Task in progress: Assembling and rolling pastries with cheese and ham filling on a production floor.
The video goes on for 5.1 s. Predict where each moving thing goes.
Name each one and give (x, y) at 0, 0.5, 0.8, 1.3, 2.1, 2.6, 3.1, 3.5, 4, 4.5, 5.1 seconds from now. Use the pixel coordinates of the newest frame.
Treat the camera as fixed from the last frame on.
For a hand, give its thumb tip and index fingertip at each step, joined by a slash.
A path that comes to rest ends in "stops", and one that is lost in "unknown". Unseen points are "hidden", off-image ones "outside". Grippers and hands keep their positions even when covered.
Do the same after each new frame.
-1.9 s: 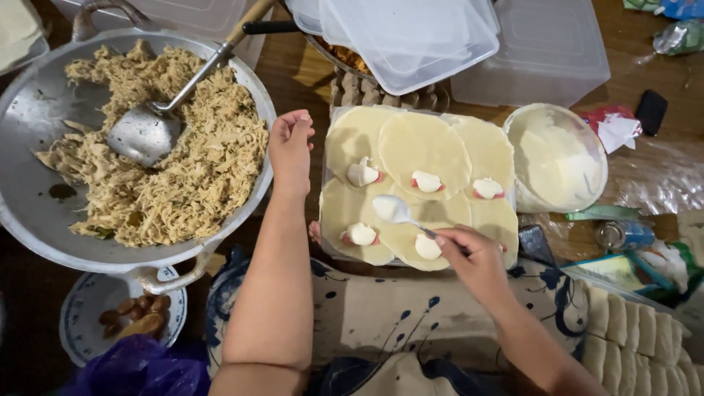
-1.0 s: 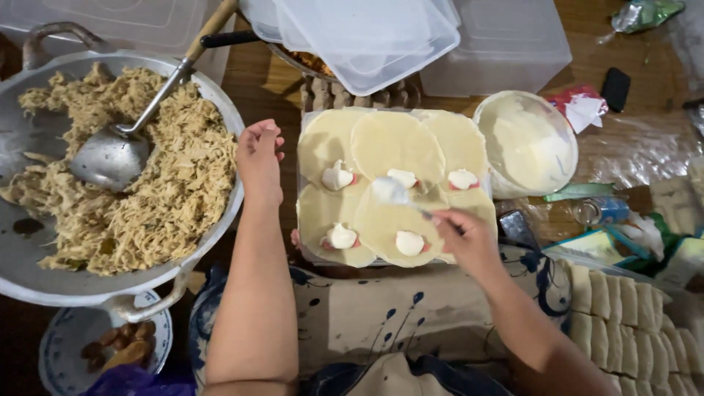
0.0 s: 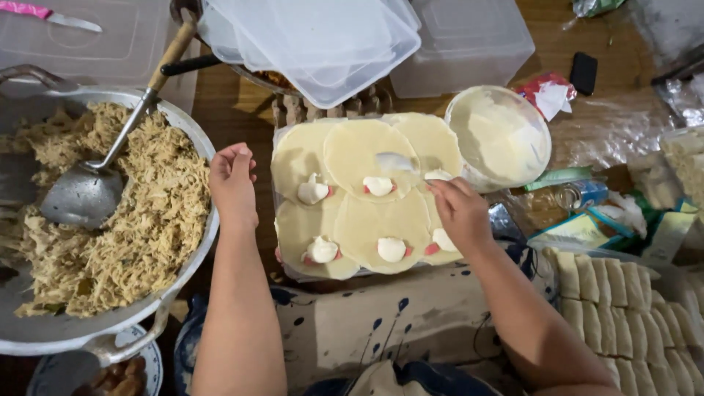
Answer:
small metal spoon: (414, 172) (516, 156) (514, 168) (502, 166) stops
left hand: (243, 152)/(244, 148) (317, 164)/(313, 153) (363, 180)/(354, 178) (363, 194)/(355, 189) (356, 171)/(351, 170) (339, 175)/(338, 176) (364, 177)/(367, 176) (375, 184)/(375, 172) (370, 185)/(365, 169) (365, 172)/(370, 163) (362, 142)/(364, 139)
right hand: (435, 188)/(429, 184) (528, 160)/(523, 158) (527, 165)/(533, 169) (403, 193)/(406, 190) (394, 158)/(392, 155) (377, 176)/(367, 175) (422, 170)/(421, 169) (397, 160)/(392, 159) (393, 168)/(387, 163) (385, 173)/(383, 161) (394, 152)/(391, 147)

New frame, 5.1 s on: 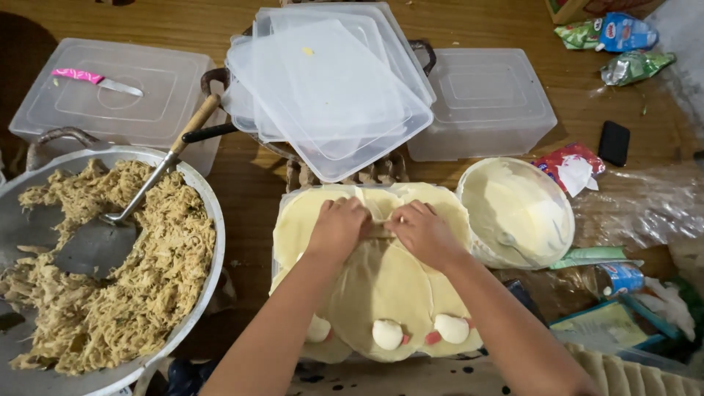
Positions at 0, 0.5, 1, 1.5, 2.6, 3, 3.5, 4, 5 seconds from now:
pastry wrapper with ham and white filling: (377, 219) (381, 202) (379, 193) (387, 183) (440, 348) (536, 358) outside outside hidden
left hand: (361, 220)/(364, 216) (366, 203)/(371, 200) (363, 188)/(366, 186) (374, 195)/(378, 171) (381, 316)/(446, 297) outside/(473, 340) unknown
right hand: (393, 232)/(391, 227) (401, 207)/(393, 203) (400, 202)/(396, 192) (397, 191)/(389, 170) outside/(459, 334) (542, 375)/(519, 321) outside outside (395, 377)/(399, 372)

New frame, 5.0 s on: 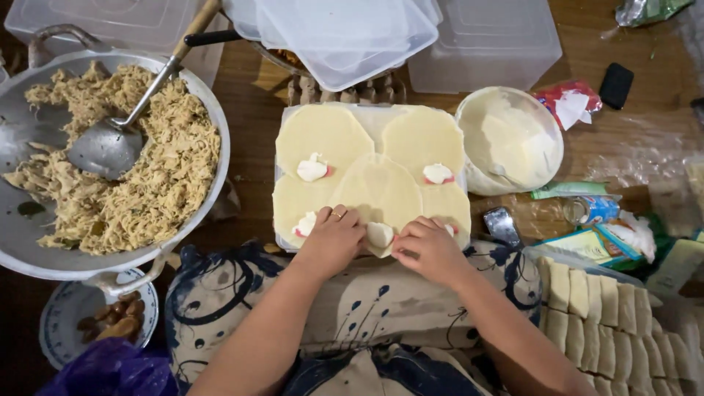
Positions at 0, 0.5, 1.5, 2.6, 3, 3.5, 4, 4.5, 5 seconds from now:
pastry wrapper with ham and white filling: (377, 205) (374, 201) (388, 198) (375, 194) (376, 194) (376, 189) (378, 178) (378, 165) (388, 141)
left hand: (363, 245)/(355, 241) (356, 217)/(347, 213) (362, 232)/(366, 230) (359, 216)/(359, 208) (366, 225)/(363, 220) (364, 202)/(363, 195) (359, 181)/(363, 180) (360, 155)/(357, 154) (368, 144)/(370, 131)
right hand: (392, 255)/(396, 252) (390, 213)/(389, 212) (417, 213)/(423, 212) (383, 209)/(380, 207) (388, 231)/(386, 215) (391, 200)/(389, 196) (400, 181)/(394, 182) (401, 164)/(401, 161) (398, 149)/(397, 127)

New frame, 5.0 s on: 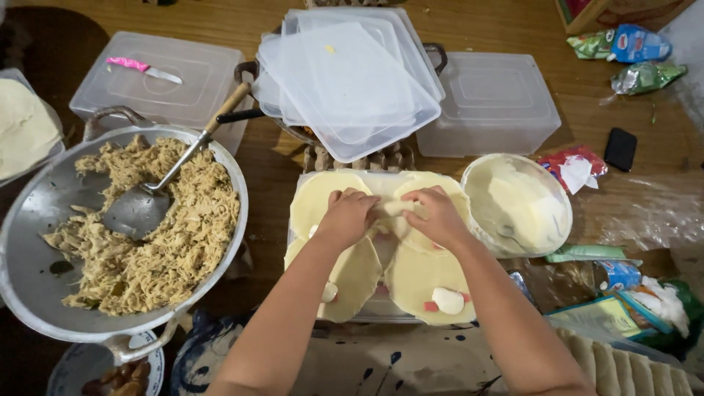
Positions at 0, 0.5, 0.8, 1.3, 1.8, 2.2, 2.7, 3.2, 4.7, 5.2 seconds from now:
pastry wrapper with ham and white filling: (395, 208) (422, 277) (466, 309) (548, 326) outside outside hidden hidden hidden hidden
left hand: (376, 214)/(377, 201) (359, 236)/(437, 246) (397, 250)/(486, 269) (494, 312)/(501, 294) (372, 262)/(377, 259) (312, 202)/(313, 203) (284, 240)/(282, 230) (292, 229)/(290, 227) (292, 213)/(295, 211) (276, 213)/(282, 204)
right hand: (403, 221)/(402, 200) (423, 356)/(415, 269) (502, 362)/(479, 271) (555, 344)/(532, 313) outside outside (438, 278)/(436, 261) (329, 243)/(329, 240) (337, 217)/(336, 213) (309, 227)/(297, 220)

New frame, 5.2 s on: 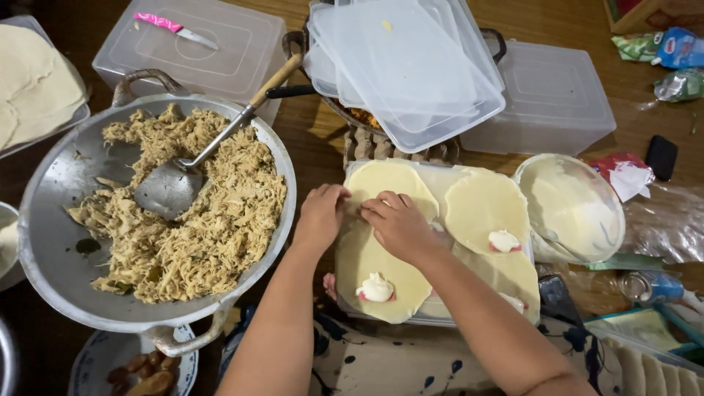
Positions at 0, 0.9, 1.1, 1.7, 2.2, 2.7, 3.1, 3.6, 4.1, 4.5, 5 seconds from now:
pastry wrapper with ham and white filling: (385, 191) (396, 199) (393, 193) (391, 189) (392, 189) (398, 179) (400, 174) (402, 174) (429, 192) (517, 264) (610, 335)
left hand: (340, 206)/(347, 197) (373, 227)/(380, 216) (376, 224)/(384, 206) (372, 209)/(378, 206) (387, 183)/(375, 173) (379, 163)/(376, 161) (383, 184)/(383, 170) (387, 175)/(383, 167) (448, 198)/(450, 185) (529, 238)/(563, 235) (527, 314)/(523, 278)
right hand: (378, 224)/(364, 216) (414, 217)/(415, 212) (401, 219)/(399, 216) (390, 217)/(390, 205) (408, 195)/(405, 188) (417, 182)/(412, 168) (412, 187)/(410, 172) (419, 186)/(415, 169) (472, 212)/(485, 162) (600, 379)/(595, 256) (691, 370)/(658, 337)

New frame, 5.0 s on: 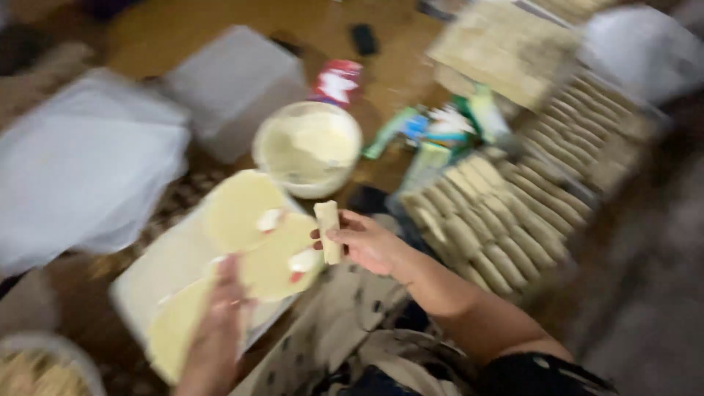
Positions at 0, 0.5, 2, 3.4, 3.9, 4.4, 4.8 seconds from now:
pastry wrapper with ham and white filling: (328, 232) (483, 223) hidden hidden hidden hidden hidden
pastry wrapper with ham and white filling: (181, 330) (181, 330) (180, 337) (181, 333) (164, 345) (176, 332) (183, 324)
right hand: (329, 231)/(321, 220) (477, 225)/(494, 217) (184, 347)/(180, 342) (217, 328)/(221, 326) (178, 363)/(177, 361) (174, 338)/(168, 336) (194, 350)/(186, 343)

